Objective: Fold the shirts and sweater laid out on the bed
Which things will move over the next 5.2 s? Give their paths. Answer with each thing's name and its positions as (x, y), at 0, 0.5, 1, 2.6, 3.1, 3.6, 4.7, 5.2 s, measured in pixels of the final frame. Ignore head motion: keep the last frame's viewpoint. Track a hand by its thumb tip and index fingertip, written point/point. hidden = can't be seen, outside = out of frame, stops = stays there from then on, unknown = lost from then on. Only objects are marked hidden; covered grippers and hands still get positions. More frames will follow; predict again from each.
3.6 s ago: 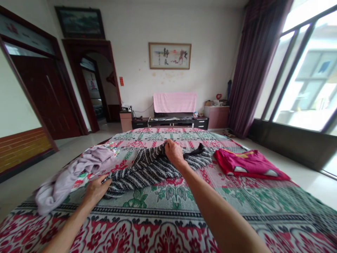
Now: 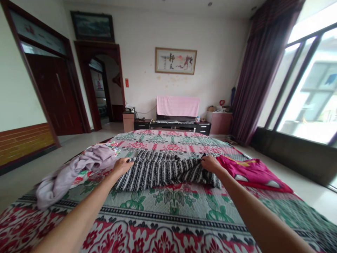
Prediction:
black and white striped sweater: (163, 171) (166, 170) (163, 199) (164, 150) (162, 159) stops
left hand: (132, 163)/(131, 164) (144, 166)/(142, 169) (140, 161)/(141, 164) (119, 162)/(117, 160) (110, 169)/(111, 167) (104, 175)/(110, 173) (106, 175)/(110, 172) (106, 176)/(110, 172)
right hand: (201, 160)/(201, 163) (197, 165)/(198, 170) (191, 164)/(188, 167) (204, 169)/(198, 164) (199, 172)/(198, 175) (206, 167)/(208, 162) (198, 191)/(198, 182) (210, 192)/(202, 191)

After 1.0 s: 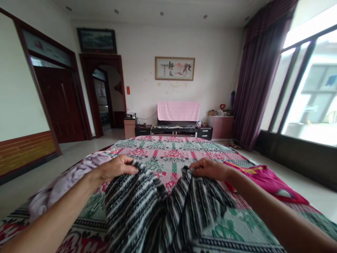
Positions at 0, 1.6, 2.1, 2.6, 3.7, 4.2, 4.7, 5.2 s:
black and white striped sweater: (163, 214) (165, 157) (162, 167) stops
left hand: (138, 171)/(140, 174) (118, 172)/(117, 169) (108, 179)/(110, 177) (102, 186)/(109, 182) (104, 186)/(108, 182) (105, 187)/(109, 182) unknown
right hand: (193, 173)/(190, 176) (208, 178)/(201, 172) (202, 181)/(201, 185) (209, 175)/(211, 169) (202, 203)/(202, 193) (215, 203)/(207, 202) (194, 191)/(188, 188) (194, 199)/(187, 191)

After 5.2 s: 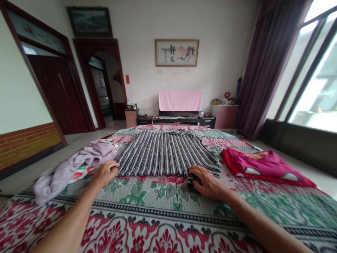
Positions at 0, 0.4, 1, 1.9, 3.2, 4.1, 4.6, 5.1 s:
black and white striped sweater: (165, 155) (166, 154) (167, 155) (164, 155) (165, 156) (171, 165) (169, 151) (168, 152)
left hand: (115, 168)/(119, 167) (113, 169)/(118, 167) (111, 169)/(117, 167) (111, 169)/(116, 167) (111, 169)/(117, 165) (110, 171)/(112, 171) (123, 150)/(119, 152) unknown
right hand: (195, 183)/(189, 175) (195, 182)/(188, 175) (195, 181)/(188, 172) (208, 169)/(208, 162) (216, 171)/(209, 169) (224, 179)/(226, 183) unknown

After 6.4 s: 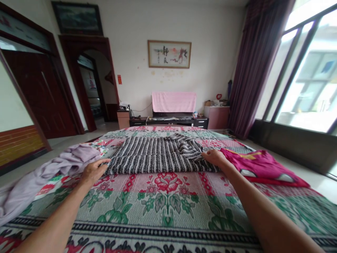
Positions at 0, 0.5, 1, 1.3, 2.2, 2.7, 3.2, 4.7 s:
black and white striped sweater: (160, 155) (161, 154) (163, 161) (163, 163) stops
left hand: (107, 165)/(109, 162) (108, 164)/(111, 160) (105, 169)/(111, 163) (109, 166)/(108, 160) (103, 171)/(107, 166) (127, 171)/(124, 163) (127, 171)/(123, 163) (109, 167)/(104, 172)
right hand: (202, 154)/(206, 158) (204, 159)/(204, 158) (218, 168)/(218, 168) (208, 167)/(212, 170) (208, 165)/(211, 167) (181, 163)/(186, 156) (179, 161)/(182, 163) (179, 163)/(177, 165)

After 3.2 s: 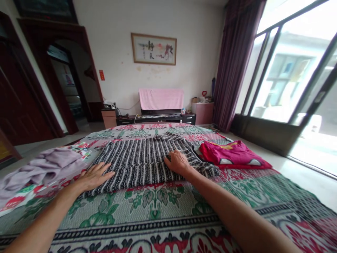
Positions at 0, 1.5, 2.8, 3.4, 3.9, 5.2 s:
left hand: (113, 172)/(109, 164) (92, 170)/(87, 175) (93, 189)/(97, 178) (84, 194)/(94, 183) stops
right hand: (166, 157)/(169, 158) (166, 159)/(165, 160) (173, 171)/(169, 166) (177, 178)/(174, 167) (192, 161)/(186, 155) (180, 149)/(176, 148)

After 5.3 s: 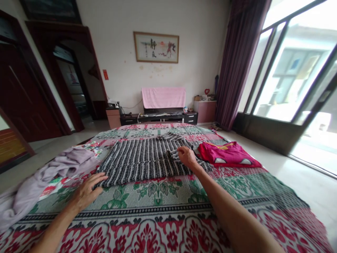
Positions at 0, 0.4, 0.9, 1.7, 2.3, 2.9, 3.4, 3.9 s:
right hand: (180, 152)/(177, 151) (170, 167)/(164, 165) (173, 163)/(169, 158) (172, 155)/(167, 155) (173, 154)/(170, 149) (167, 157)/(165, 155) (173, 155)/(173, 150) (178, 165)/(177, 165)

